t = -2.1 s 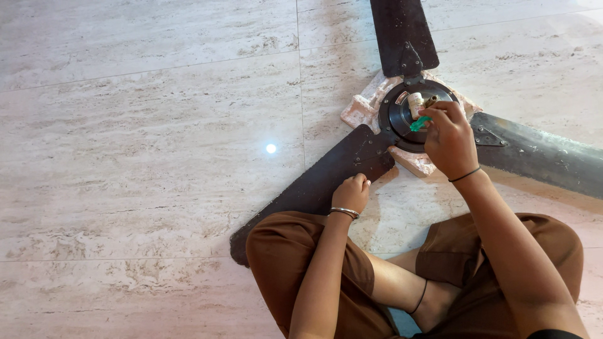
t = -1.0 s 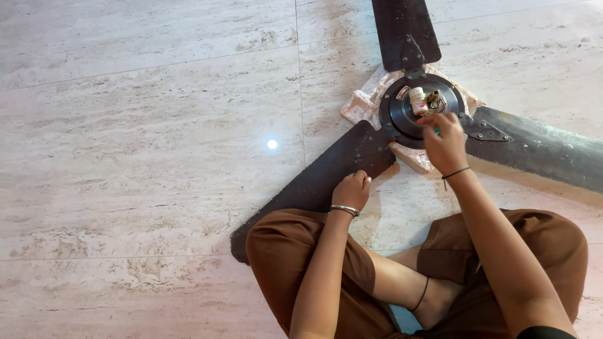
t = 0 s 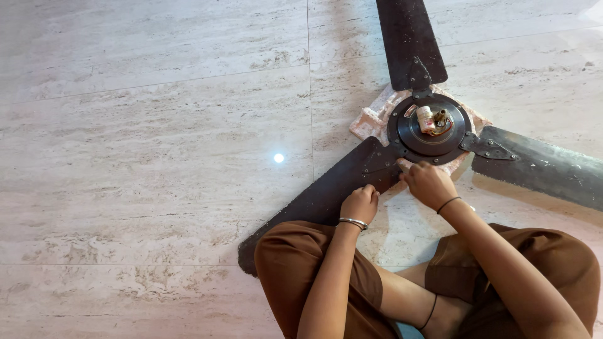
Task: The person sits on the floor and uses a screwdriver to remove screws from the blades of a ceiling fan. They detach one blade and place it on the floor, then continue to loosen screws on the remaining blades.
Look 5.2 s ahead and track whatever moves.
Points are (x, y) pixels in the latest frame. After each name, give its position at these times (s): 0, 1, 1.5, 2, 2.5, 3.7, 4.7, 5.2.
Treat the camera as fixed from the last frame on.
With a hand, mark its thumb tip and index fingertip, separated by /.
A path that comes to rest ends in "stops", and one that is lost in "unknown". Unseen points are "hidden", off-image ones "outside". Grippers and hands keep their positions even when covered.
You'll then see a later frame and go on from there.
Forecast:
green-handled screwdriver: (470, 207) (451, 183) (444, 141) (419, 132) (418, 130) (411, 130) (412, 135) (409, 130)
small dark screw: (402, 176) (412, 198) stops
right hand: (404, 177)/(416, 180) (458, 177)/(457, 154) (450, 140)/(462, 123) (415, 128)/(428, 113) (416, 125)/(431, 110) (428, 126)/(418, 108) (413, 121)/(438, 130) (407, 135)/(424, 121)

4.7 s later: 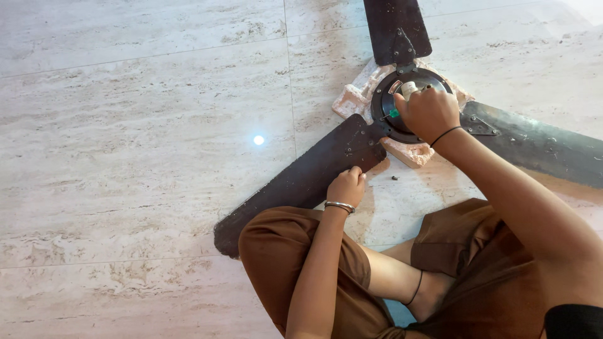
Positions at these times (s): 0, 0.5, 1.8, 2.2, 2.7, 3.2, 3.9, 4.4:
right hand: (395, 99)/(419, 108) (390, 114)/(406, 99) (394, 106)/(413, 111) (391, 93)/(408, 102) (395, 115)/(403, 112) (397, 117)/(404, 114) (399, 103)/(412, 106) (389, 119)/(390, 108)

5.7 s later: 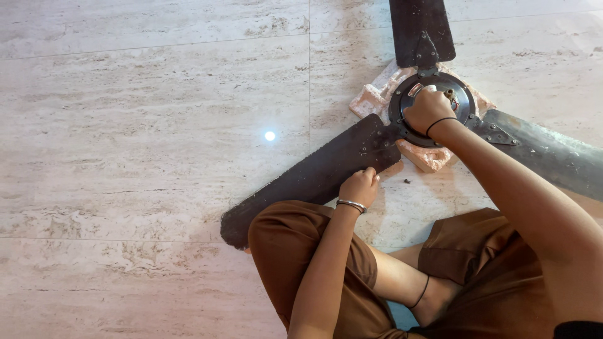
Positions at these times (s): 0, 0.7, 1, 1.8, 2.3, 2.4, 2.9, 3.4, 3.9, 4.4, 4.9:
green-handled screwdriver: (405, 117) (398, 124) (401, 122) (407, 123) (408, 118) (403, 117) (402, 121) (403, 118) (405, 121) (415, 125) (418, 114)
right hand: (409, 110)/(431, 103) (407, 128)/(412, 128) (409, 119)/(417, 118) (406, 126)/(413, 110) (413, 115)/(411, 112) (408, 114)/(407, 112) (403, 114)/(409, 114) (404, 107)/(422, 115) (409, 117)/(414, 120) (410, 125)/(413, 123) (423, 114)/(423, 111)

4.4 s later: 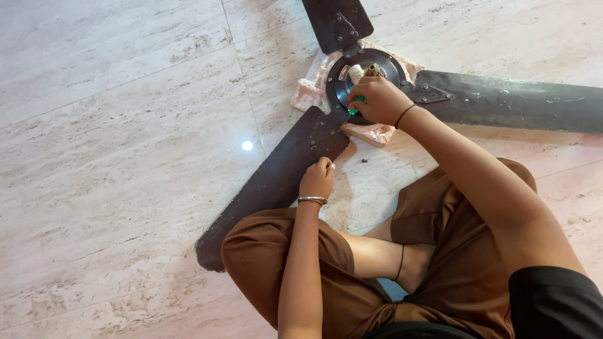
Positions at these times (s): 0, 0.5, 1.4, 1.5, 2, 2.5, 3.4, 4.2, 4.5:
green-handled screwdriver: (355, 106) (355, 95) (342, 104) (336, 105) (351, 99) (362, 98) (359, 104) (345, 106) (346, 106)
right hand: (351, 107)/(353, 104) (358, 93)/(359, 91) (353, 104)/(356, 102) (347, 107)/(351, 106) (354, 92)/(364, 94) (371, 96)/(366, 95) (372, 108)/(364, 100) (364, 110)/(362, 105) (361, 113)/(363, 108)

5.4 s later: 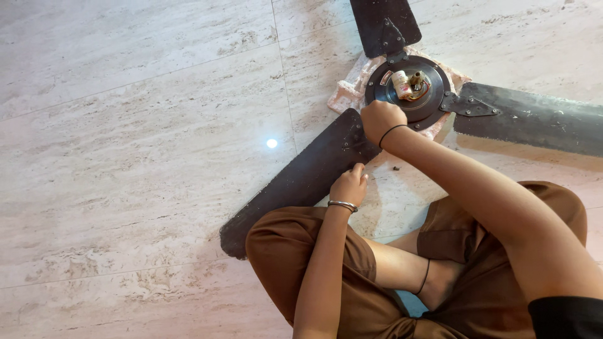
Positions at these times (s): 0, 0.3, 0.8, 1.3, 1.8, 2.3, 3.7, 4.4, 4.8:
green-handled screwdriver: hidden hidden (404, 163) (477, 135) (435, 137) (435, 136) (433, 145) (392, 157) (363, 132)
left hand: (366, 174)/(363, 169) (365, 175)/(362, 170) (365, 175)/(359, 160) (358, 174)/(365, 151) (351, 176)/(355, 151) (351, 181)/(359, 152) (392, 170)/(385, 164) (386, 162)/(381, 152) (373, 130)/(359, 124)
right hand: (372, 122)/(373, 123) (369, 117)/(370, 116) (407, 154)/(396, 151) (442, 156)/(450, 143) (414, 163)/(428, 152) (418, 162)/(429, 150) (411, 160)/(422, 134) (384, 185)/(391, 143) (429, 139)/(435, 125)

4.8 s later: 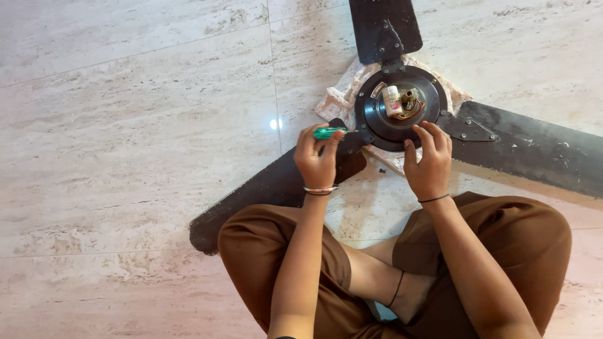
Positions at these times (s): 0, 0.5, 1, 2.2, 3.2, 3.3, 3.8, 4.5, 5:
green-handled screwdriver: (332, 133) (344, 124) (348, 125) (353, 120) hidden hidden hidden hidden hidden
left hand: (341, 132)/(328, 123) (347, 128)/(334, 110) (345, 128)/(337, 106) (345, 121)/(352, 112) (354, 120)/(364, 117) (350, 121)/(360, 116) (357, 120)/(362, 111) (369, 102)/(363, 101) (378, 112)/(360, 111)
right hand: (407, 142)/(415, 128) (397, 149)/(405, 135) (396, 149)/(404, 134) (393, 153)/(402, 136) stops

